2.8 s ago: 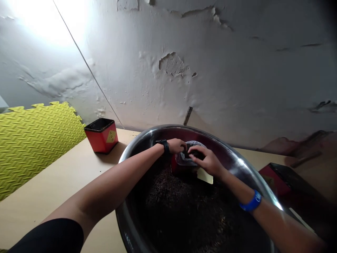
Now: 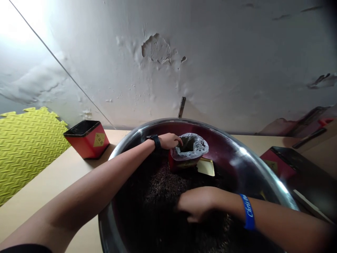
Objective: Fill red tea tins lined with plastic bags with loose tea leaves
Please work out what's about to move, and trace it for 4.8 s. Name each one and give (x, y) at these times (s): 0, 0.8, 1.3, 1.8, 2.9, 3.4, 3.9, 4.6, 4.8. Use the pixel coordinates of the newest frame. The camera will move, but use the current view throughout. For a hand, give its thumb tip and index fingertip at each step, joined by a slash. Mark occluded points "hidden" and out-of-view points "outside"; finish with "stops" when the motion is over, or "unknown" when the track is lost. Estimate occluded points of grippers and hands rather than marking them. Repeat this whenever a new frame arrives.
handful of dark loose tea leaves: (183, 214) (184, 147) (181, 175) (176, 208) hidden hidden (182, 230) (191, 147) (185, 146)
right hand: (191, 224)/(181, 219) (184, 150)/(180, 141) (178, 211)/(165, 190) (181, 211)/(169, 205) (202, 150)/(192, 152) (203, 148)/(187, 144) (189, 243)/(175, 222) (187, 153)/(180, 150) (191, 146)/(183, 139)

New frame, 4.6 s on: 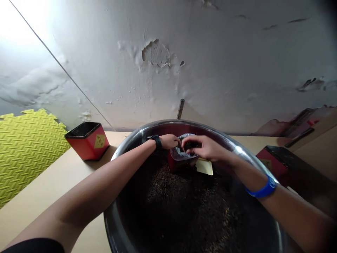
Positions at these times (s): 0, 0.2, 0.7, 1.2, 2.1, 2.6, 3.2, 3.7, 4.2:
handful of dark loose tea leaves: (191, 146) (185, 146) (182, 168) (178, 195) (176, 200) (176, 203) (178, 215) (181, 225) (188, 154)
right hand: (188, 152)/(181, 149) (191, 146)/(183, 139) (183, 221)/(163, 189) (183, 197)/(169, 196) (180, 219)/(164, 194) (180, 208)/(170, 210) (188, 149)/(179, 149) outside/(165, 221) (185, 162)/(177, 156)

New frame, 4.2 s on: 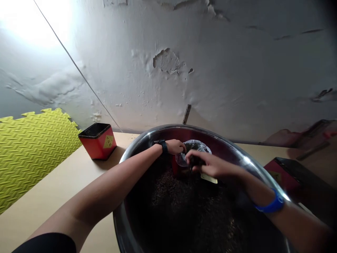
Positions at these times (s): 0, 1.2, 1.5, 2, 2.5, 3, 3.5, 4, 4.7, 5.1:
handful of dark loose tea leaves: (196, 162) (180, 205) (191, 164) (188, 196) (186, 232) (200, 152) hidden hidden (199, 168) (195, 197)
right hand: (193, 169)/(185, 163) (186, 208)/(171, 210) (192, 164)/(183, 163) (178, 205)/(167, 189) (194, 244)/(178, 226) (196, 158)/(191, 153) (185, 179)/(179, 177) outside/(162, 220) (197, 174)/(188, 169) (195, 160)/(187, 159)

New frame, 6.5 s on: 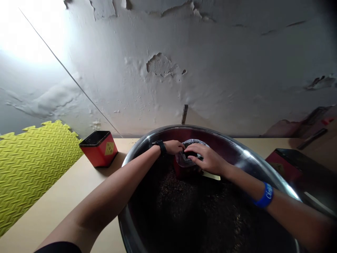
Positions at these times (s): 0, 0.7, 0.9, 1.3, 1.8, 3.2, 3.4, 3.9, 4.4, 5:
handful of dark loose tea leaves: (192, 154) (199, 228) (193, 208) (189, 153) hidden (198, 235) (202, 230) (189, 155) hidden hidden
right hand: (190, 159)/(184, 153) (212, 241)/(201, 240) (201, 220)/(190, 217) (191, 154)/(185, 149) (205, 246)/(180, 224) outside/(195, 246) (213, 244)/(206, 246) (192, 155)/(185, 152) outside/(169, 217) (195, 227)/(177, 216)

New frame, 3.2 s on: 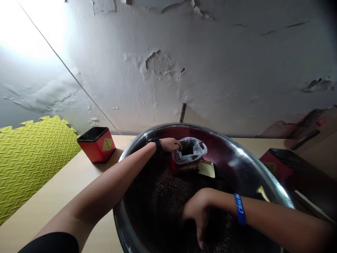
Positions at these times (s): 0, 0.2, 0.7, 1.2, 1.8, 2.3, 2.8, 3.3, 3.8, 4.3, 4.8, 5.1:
handful of dark loose tea leaves: (190, 228) (194, 222) (184, 152) hidden hidden hidden hidden hidden (190, 211) (194, 139) (192, 147) (190, 153)
right hand: (204, 248)/(187, 238) (204, 236)/(197, 237) (188, 152)/(181, 149) (191, 249)/(164, 211) (188, 220)/(171, 210) (215, 202)/(222, 200) (195, 185)/(195, 182) (186, 204)/(181, 196) (201, 226)/(184, 213) (191, 147)/(186, 144) (192, 192)/(182, 184) outside/(159, 222)

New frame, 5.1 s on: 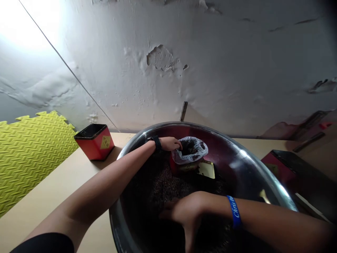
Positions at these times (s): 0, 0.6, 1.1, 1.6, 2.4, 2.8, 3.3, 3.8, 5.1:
handful of dark loose tea leaves: (191, 154) (188, 167) (190, 146) hidden hidden hidden (173, 243) (180, 176) hidden
left hand: (179, 146)/(182, 150) (179, 147)/(182, 150) (179, 147)/(182, 149) (180, 145)/(186, 146) (180, 147)/(185, 149) (180, 147)/(185, 149) (179, 146)/(185, 148) (180, 147)/(186, 144) (180, 144)/(188, 141)
right hand: outside/(157, 224) (194, 179)/(180, 170) (191, 144)/(186, 143) (197, 152)/(184, 152) (207, 152)/(192, 155) (195, 155)/(186, 156) outside/(164, 247) (186, 180)/(175, 180) outside/(151, 219)

